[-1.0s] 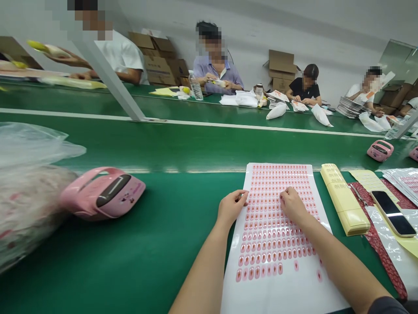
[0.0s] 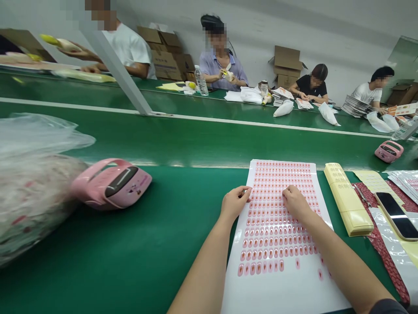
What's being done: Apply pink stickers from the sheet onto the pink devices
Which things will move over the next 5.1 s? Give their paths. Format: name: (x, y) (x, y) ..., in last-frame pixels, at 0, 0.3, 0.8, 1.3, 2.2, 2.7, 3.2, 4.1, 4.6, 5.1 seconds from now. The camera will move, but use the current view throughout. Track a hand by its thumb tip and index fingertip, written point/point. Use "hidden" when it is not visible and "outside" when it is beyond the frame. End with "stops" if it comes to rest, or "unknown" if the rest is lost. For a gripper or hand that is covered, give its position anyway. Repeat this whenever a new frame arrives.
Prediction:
left hand: (250, 189)/(252, 192) (250, 189)/(252, 192) (250, 189)/(251, 192) (250, 189)/(251, 192) (252, 189)/(251, 192) (252, 189)/(251, 192) (256, 196)/(254, 190) (297, 281)/(302, 261) (298, 281)/(299, 266) (298, 278)/(296, 267)

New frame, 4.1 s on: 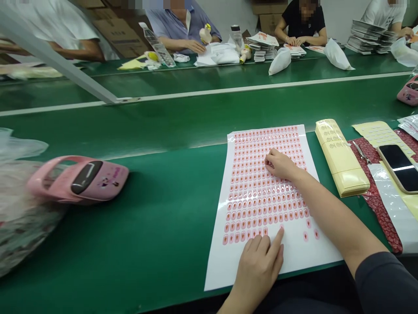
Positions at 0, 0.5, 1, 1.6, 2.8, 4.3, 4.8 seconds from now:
pink oval sticker: (266, 160) (267, 162) (268, 161) (268, 161) (265, 160) (267, 215) (270, 232)
left hand: (279, 246)/(285, 228) (280, 246)/(282, 233) (279, 244)/(279, 234) (279, 244)/(280, 235) (235, 168)/(239, 171) (240, 168)/(243, 170) (241, 168)/(244, 170)
right hand: (267, 164)/(265, 166) (268, 164)/(266, 166) (271, 164)/(268, 165) (270, 164)/(268, 166) (271, 165)/(269, 169) (280, 213)/(278, 217) (282, 224)/(280, 228)

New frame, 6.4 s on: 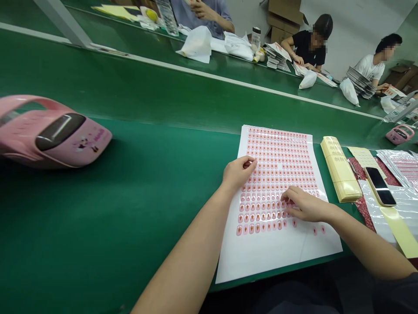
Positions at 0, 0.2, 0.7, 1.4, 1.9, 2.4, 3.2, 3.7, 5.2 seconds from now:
right hand: (286, 211)/(279, 205) (282, 225)/(279, 192) (291, 201)/(289, 184) (343, 158)/(343, 160) (346, 161)/(343, 160) (327, 206)/(327, 208) (278, 170)/(279, 172) (266, 175)/(267, 177) (265, 177)/(264, 179)

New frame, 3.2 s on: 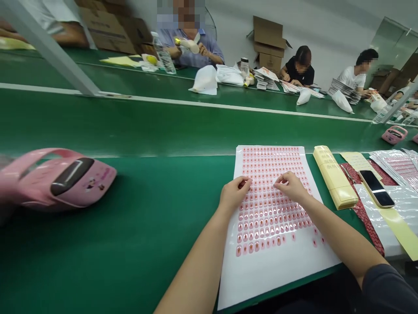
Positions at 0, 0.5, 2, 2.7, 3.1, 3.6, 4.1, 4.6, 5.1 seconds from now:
pink oval sticker: (265, 191) (265, 191) (257, 194) stops
right hand: (274, 185)/(276, 187) (263, 191)/(264, 193) (263, 193)/(262, 195) (262, 192)/(262, 194) (262, 192)/(263, 195) (263, 192)/(263, 194) (266, 190)/(262, 189) (265, 195)/(259, 194) (264, 194)/(258, 190)

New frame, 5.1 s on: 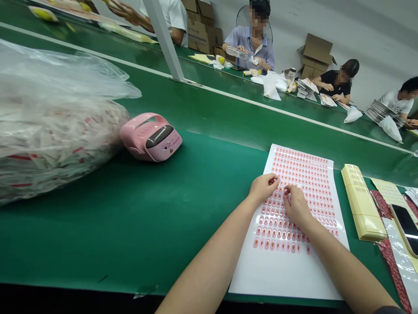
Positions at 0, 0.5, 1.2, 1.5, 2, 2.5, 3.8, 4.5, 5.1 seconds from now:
pink oval sticker: (285, 191) (285, 191) (285, 186) (285, 185) (287, 185) (320, 228) (312, 248) stops
right hand: (287, 196)/(282, 190) (286, 197)/(281, 190) (288, 194)/(283, 185) (290, 194)/(283, 183) (289, 196)/(285, 184) (317, 238)/(314, 222) (307, 247)/(306, 229) stops

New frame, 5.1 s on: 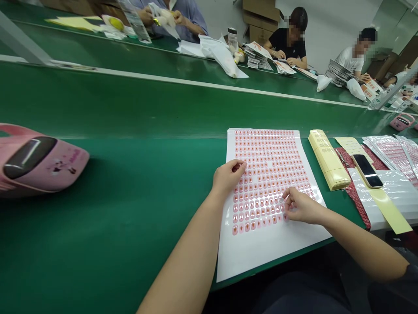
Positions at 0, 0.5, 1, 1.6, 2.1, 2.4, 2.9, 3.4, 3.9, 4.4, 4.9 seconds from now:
right hand: (287, 214)/(283, 202) (286, 214)/(283, 203) (286, 214)/(284, 203) (287, 212)/(284, 203) (286, 213)/(281, 197) (283, 212)/(283, 183) (276, 214)/(269, 199) (247, 227)/(234, 214) (249, 223)/(238, 213) (250, 229)/(238, 212) (250, 232)/(238, 215)

